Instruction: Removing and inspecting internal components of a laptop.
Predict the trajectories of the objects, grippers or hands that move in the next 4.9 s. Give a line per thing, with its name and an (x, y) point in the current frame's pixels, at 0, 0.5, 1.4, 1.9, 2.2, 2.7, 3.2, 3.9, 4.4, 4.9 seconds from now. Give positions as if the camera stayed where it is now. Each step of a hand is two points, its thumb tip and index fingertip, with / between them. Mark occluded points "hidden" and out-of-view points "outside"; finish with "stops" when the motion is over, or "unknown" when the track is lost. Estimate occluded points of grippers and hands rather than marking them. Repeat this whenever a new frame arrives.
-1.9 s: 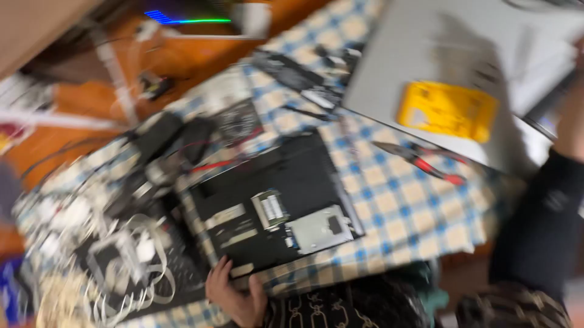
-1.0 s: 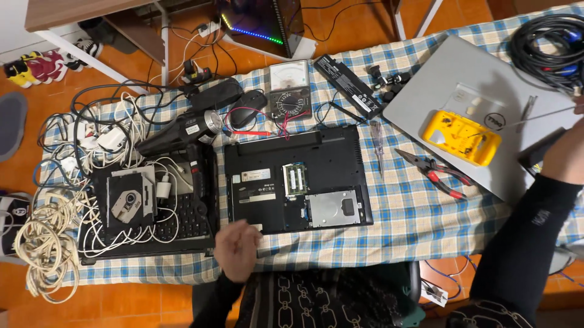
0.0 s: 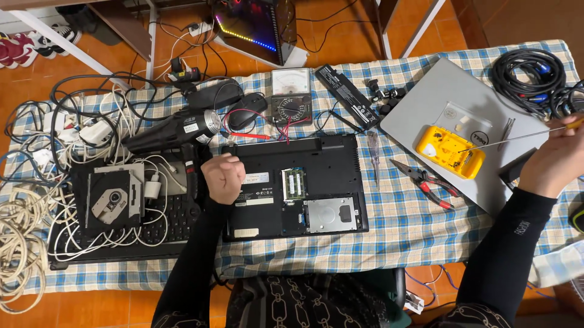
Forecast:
long screwdriver with red and yellow handle: (533, 134) (534, 135) hidden hidden hidden (504, 134) (510, 132) (510, 132) (496, 130) (504, 126)
left hand: (229, 159)/(235, 180) (228, 159)/(235, 180) (234, 168)/(231, 173) (289, 170)/(280, 156) (344, 209)/(345, 165) (344, 210)/(342, 153) (347, 210)/(345, 154) (346, 211)/(345, 155) (346, 213)/(345, 155) (343, 221)/(345, 159)
right hand: outside/(569, 133) outside/(566, 135) outside (537, 124)/(538, 127) unknown

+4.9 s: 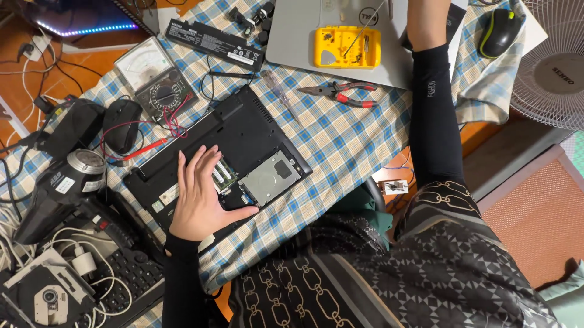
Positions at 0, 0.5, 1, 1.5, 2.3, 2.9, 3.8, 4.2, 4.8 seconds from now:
long screwdriver with red and yellow handle: (375, 15) (377, 19) (385, 18) (393, 14) (402, 7) (408, 2) outside outside outside
right hand: (420, 3)/(417, 6) (434, 4)/(433, 11) outside/(450, 7) (432, 19)/(431, 26) unknown

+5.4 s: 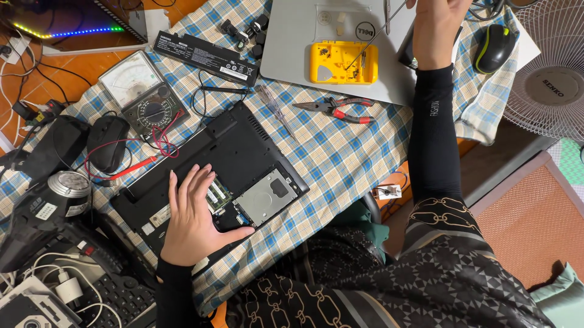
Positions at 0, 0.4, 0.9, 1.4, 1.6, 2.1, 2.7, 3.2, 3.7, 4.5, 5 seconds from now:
long screwdriver with red and yellow handle: (392, 16) (393, 15) (392, 12) (388, 50) (386, 66) (380, 110) (361, 141) (311, 156) (297, 166) (291, 172) (292, 172)
left hand: (251, 229)/(211, 175) (252, 229)/(211, 175) (251, 227)/(210, 175) (252, 225)/(207, 171) (258, 231)/(216, 171) (258, 231)/(216, 171) (267, 223)/(222, 167) (259, 227)/(207, 164) (257, 233)/(209, 171) stops
right hand: outside outside outside outside (443, 2)/outside (407, 100)/(422, 83) (408, 129)/(423, 112) (340, 149)/(360, 124) (323, 159)/(336, 141) (316, 164)/(327, 144) (317, 164)/(328, 148)

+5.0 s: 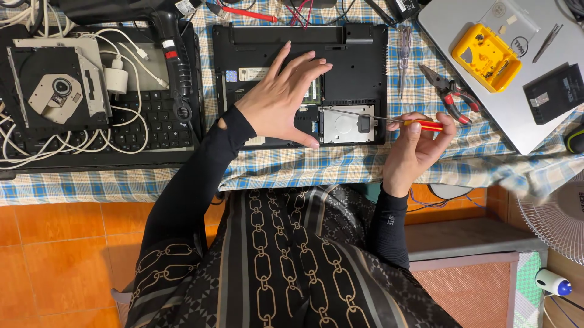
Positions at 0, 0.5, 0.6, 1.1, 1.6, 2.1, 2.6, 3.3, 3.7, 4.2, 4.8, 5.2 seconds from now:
long screwdriver with red and yellow handle: (383, 118) (383, 121) (383, 120) (384, 119) (362, 96) (342, 100) (346, 103) hidden hidden hidden hidden (362, 101)
left hand: (317, 150)/(324, 64) (317, 148)/(325, 65) (316, 148)/(325, 64) (318, 148)/(326, 64) (319, 147)/(323, 62) (313, 51)/(306, 6) (326, 87)/(323, 66) (320, 89)/(321, 68) (322, 87)/(323, 67) (322, 83)/(324, 63) (324, 84)/(325, 64) (320, 85)/(326, 56)
right hand: (417, 123)/(436, 116) (416, 126)/(436, 121) (416, 126)/(439, 118) (408, 125)/(433, 113) (354, 102)/(370, 73) (350, 114)/(342, 96) (365, 123)/(349, 104) (369, 113)/(351, 101) (375, 108)/(350, 93) (368, 124)/(347, 115) (365, 125)/(347, 112) (364, 126)/(351, 119)

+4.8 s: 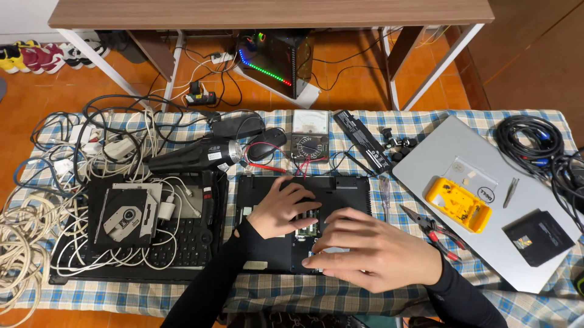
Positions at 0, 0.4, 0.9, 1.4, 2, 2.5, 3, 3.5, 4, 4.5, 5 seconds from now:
left hand: (316, 222)/(318, 206) (314, 222)/(319, 199) (315, 225)/(319, 199) (314, 225)/(319, 194) (313, 226)/(317, 188) stops
right hand: (326, 274)/(308, 264) (329, 273)/(314, 268) (342, 266)/(321, 258) (338, 268)/(315, 258) (337, 267)/(317, 255) (340, 262)/(317, 250) (343, 264)/(318, 252) (341, 262)/(318, 250) (344, 263)/(319, 251) (340, 265)/(322, 257) (342, 262)/(319, 247)

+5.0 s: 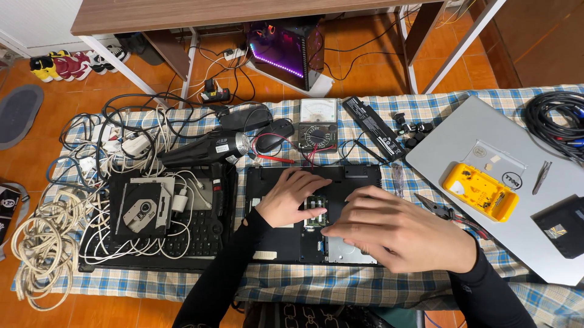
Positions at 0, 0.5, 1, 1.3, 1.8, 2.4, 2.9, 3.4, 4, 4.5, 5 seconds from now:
right hand: (352, 248)/(328, 233) (352, 247)/(327, 234) (350, 240)/(327, 218) (349, 248)/(328, 231) (350, 247)/(327, 229) (347, 249)/(326, 230) (351, 248)/(328, 231) (356, 243)/(327, 230) (348, 243)/(327, 223) (346, 242)/(331, 226) (346, 244)/(322, 218)

